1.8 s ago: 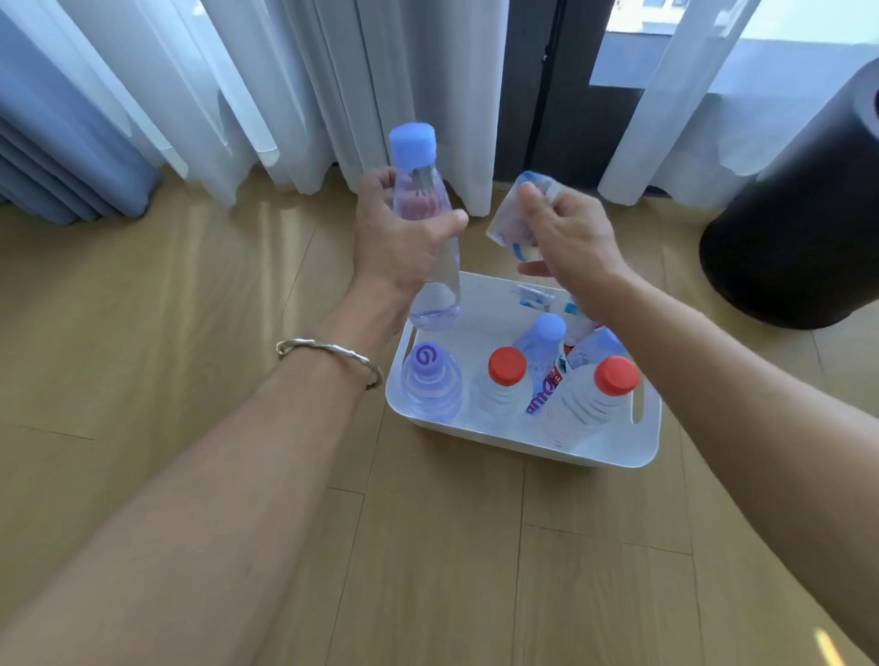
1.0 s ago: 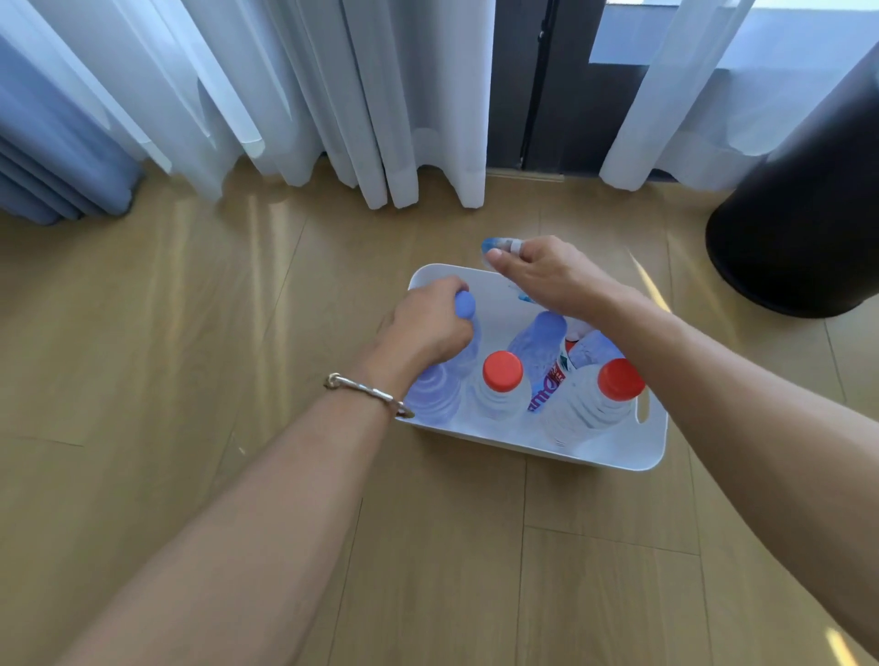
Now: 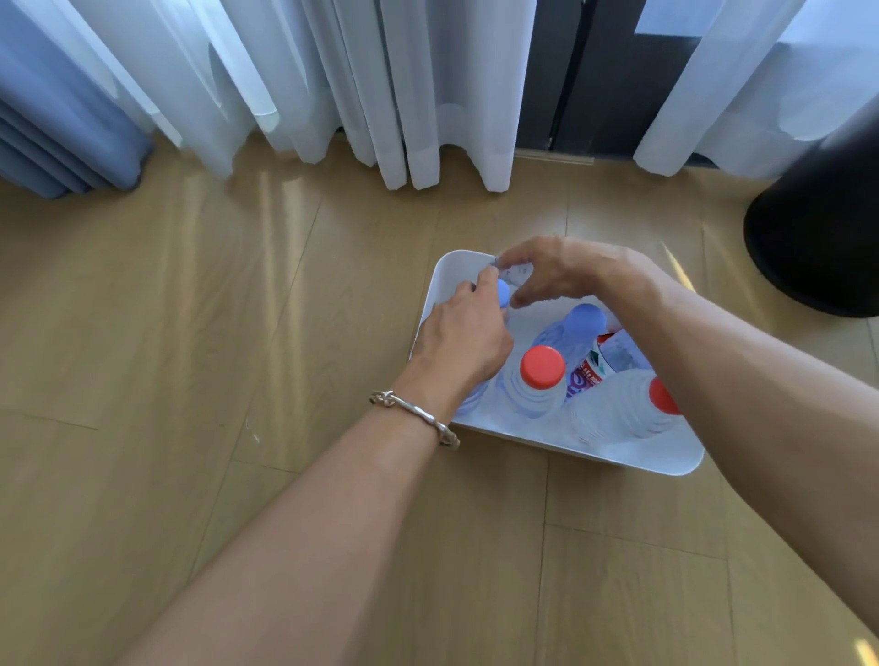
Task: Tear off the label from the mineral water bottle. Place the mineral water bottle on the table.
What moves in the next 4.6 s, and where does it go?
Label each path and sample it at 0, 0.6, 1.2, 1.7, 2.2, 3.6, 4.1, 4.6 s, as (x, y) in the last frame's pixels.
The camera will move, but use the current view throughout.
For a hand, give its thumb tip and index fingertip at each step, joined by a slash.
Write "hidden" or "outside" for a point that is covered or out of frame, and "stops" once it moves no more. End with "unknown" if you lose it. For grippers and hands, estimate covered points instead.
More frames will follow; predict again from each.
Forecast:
small smooth bottle with blue cap: (500, 305) (499, 307) (497, 308) (500, 316) (503, 325) stops
clear ribbed bottle with red cap: (532, 386) (532, 386) (532, 386) (532, 386) (532, 386) (573, 318) (534, 291) (539, 283)
clear ribbed bottle with red cap: (621, 408) (621, 408) (621, 408) (621, 408) (621, 408) (655, 334) (666, 275) (660, 287)
left hand: (497, 305)/(493, 266) (506, 313)/(492, 277) (513, 291)/(478, 251) (540, 253)/(528, 279) (618, 358)/(546, 287) (627, 326)/(565, 231) (472, 153)/(587, 201) (578, 177)/(582, 224)
right hand: (511, 301)/(490, 266) (524, 279)/(514, 262) (556, 281)/(552, 281) (574, 268)/(564, 275) (580, 281)/(594, 305) (652, 362)/(654, 289) (759, 137)/(611, 209) (697, 187)/(569, 226)

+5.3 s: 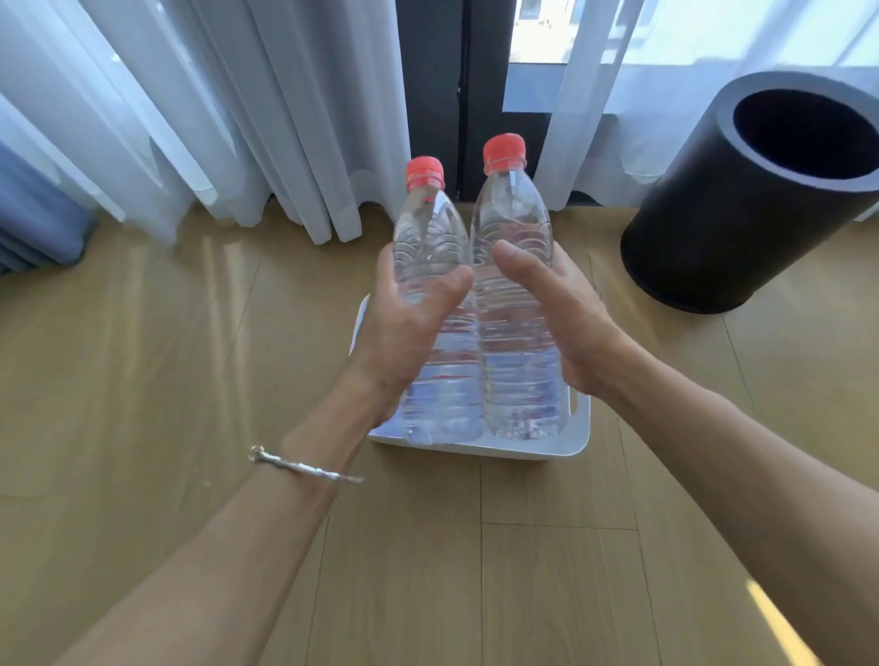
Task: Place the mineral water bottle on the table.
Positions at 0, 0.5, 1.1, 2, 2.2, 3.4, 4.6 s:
clear ribbed bottle with red cap: (435, 305) (418, 385) (344, 572) hidden hidden hidden hidden
clear ribbed bottle with red cap: (516, 291) (501, 379) (462, 580) hidden hidden hidden hidden
left hand: (471, 273)/(441, 241) (454, 364)/(427, 327) (414, 544)/(376, 466) unknown
right hand: (485, 254)/(480, 243) (474, 353)/(474, 334) (427, 530)/(434, 502) unknown

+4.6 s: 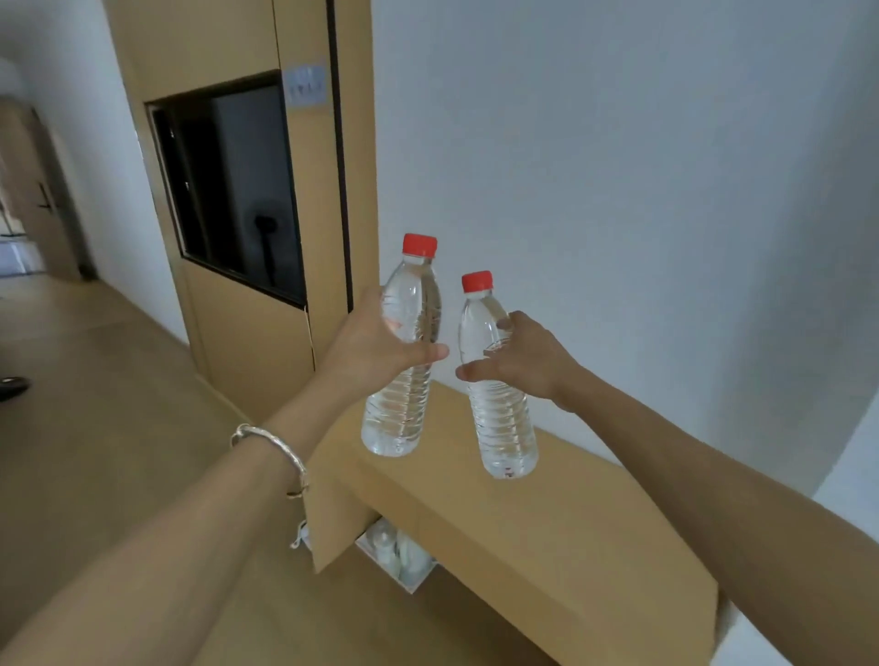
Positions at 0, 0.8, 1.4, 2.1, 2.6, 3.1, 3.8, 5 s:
clear ribbed bottle with red cap: (404, 349) (354, 304) (370, 319) (384, 333) (387, 336) (386, 334) (383, 332) hidden
clear ribbed bottle with red cap: (494, 379) (394, 317) (395, 328) (397, 339) (399, 339) (399, 341) (397, 339) hidden
left hand: (457, 346)/(416, 293) (372, 305)/(360, 285) (374, 321)/(373, 318) (385, 340)/(384, 332) (389, 343)/(391, 330) (388, 340)/(391, 327) (381, 335)/(388, 320) (551, 415)/(588, 416)
right hand: (458, 369)/(491, 329) (376, 315)/(393, 300) (383, 330)/(399, 321) (388, 342)/(408, 337) (390, 342)/(412, 336) (390, 344)/(412, 339) (392, 344)/(409, 347) (552, 447)/(611, 479)

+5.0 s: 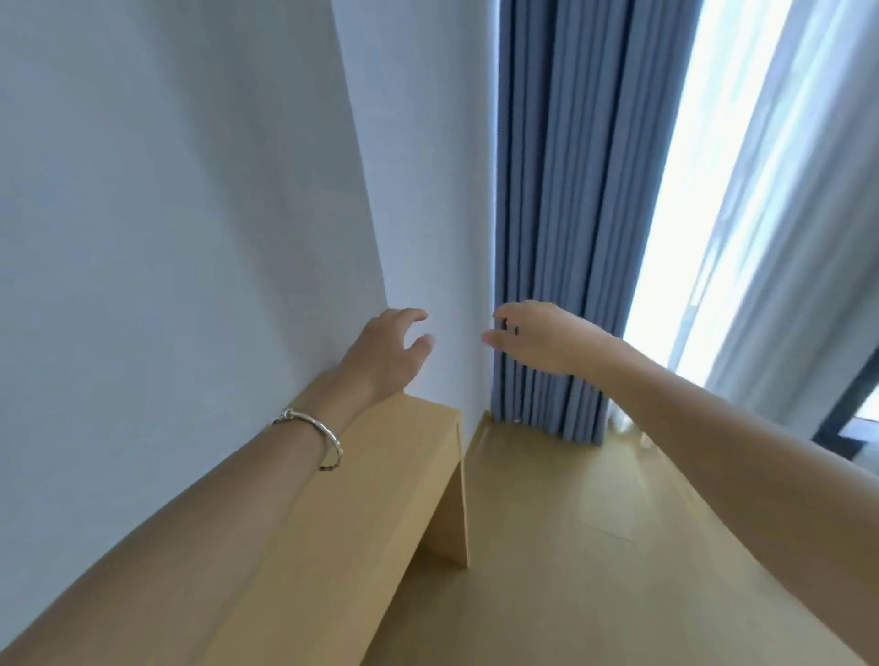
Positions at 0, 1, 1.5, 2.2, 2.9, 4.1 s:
left hand: (428, 333)/(426, 310) outside outside outside outside (867, 543)/(851, 533)
right hand: (480, 330)/(493, 310) outside outside outside outside (843, 529)/(836, 525)

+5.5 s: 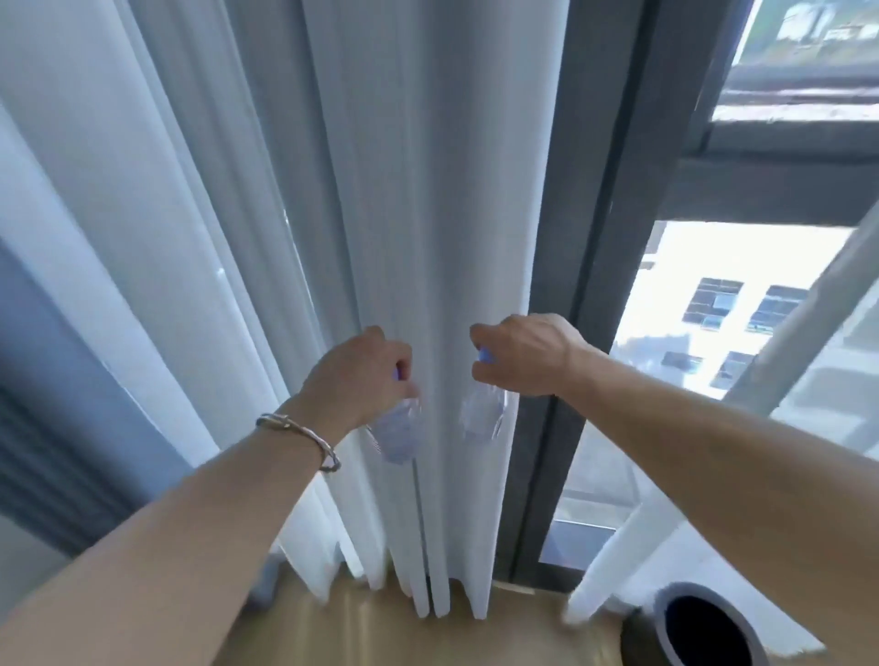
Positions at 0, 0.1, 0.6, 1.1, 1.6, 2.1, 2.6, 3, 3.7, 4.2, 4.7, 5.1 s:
small smooth bottle with blue cap: (483, 400) (494, 322) outside outside outside (448, 31) hidden hidden hidden hidden hidden hidden
purple-tinted ribbed bottle with logo cap: (394, 419) (380, 346) outside outside outside hidden hidden hidden hidden hidden hidden hidden
left hand: (421, 382)/(406, 374) (411, 279)/(411, 257) outside unknown
right hand: (475, 351)/(480, 345) (482, 261)/(495, 258) outside outside outside outside unknown

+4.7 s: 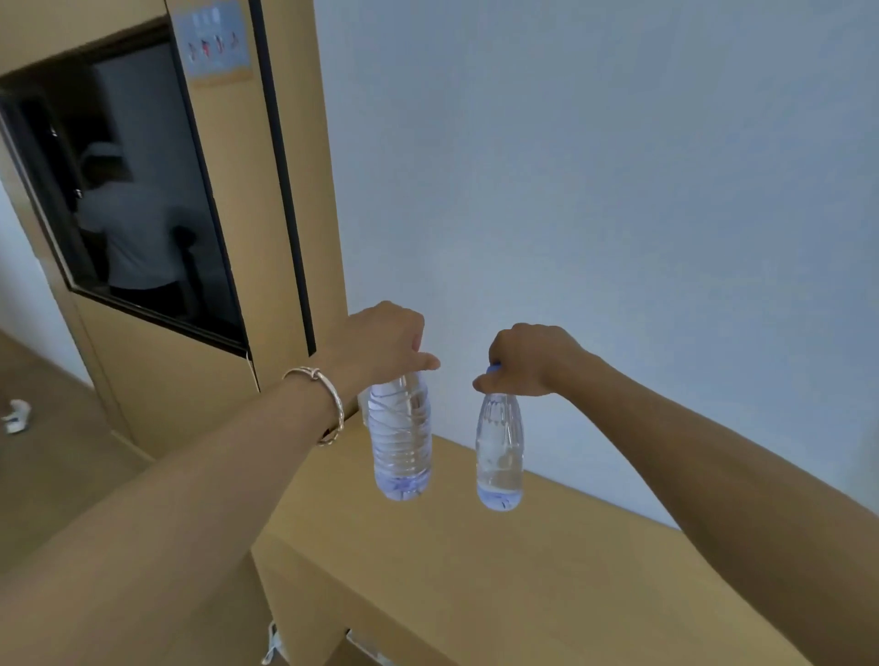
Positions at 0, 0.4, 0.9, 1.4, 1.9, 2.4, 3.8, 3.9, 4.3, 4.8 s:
small smooth bottle with blue cap: (500, 442) (449, 394) (438, 408) (435, 418) (427, 415) (428, 416) (426, 417) (426, 417) (426, 417) hidden
purple-tinted ribbed bottle with logo cap: (400, 431) (395, 383) (390, 372) (390, 378) stops
left hand: (440, 355)/(412, 348) (410, 368)/(405, 357) (404, 367)/(412, 371) (413, 381)/(415, 386) (417, 380)/(422, 383) (419, 380)/(425, 383) (422, 310)/(431, 317) (425, 311)/(435, 317) (424, 300)/(438, 304) (527, 391)/(557, 399)
right hand: (480, 376)/(513, 378) (443, 360)/(460, 359) (434, 385)/(447, 383) (432, 396)/(447, 397) (426, 392)/(437, 391) (426, 394)/(437, 391) (423, 333)/(437, 331) (426, 334)/(440, 333) (438, 327)/(456, 326) (512, 447)/(555, 445)

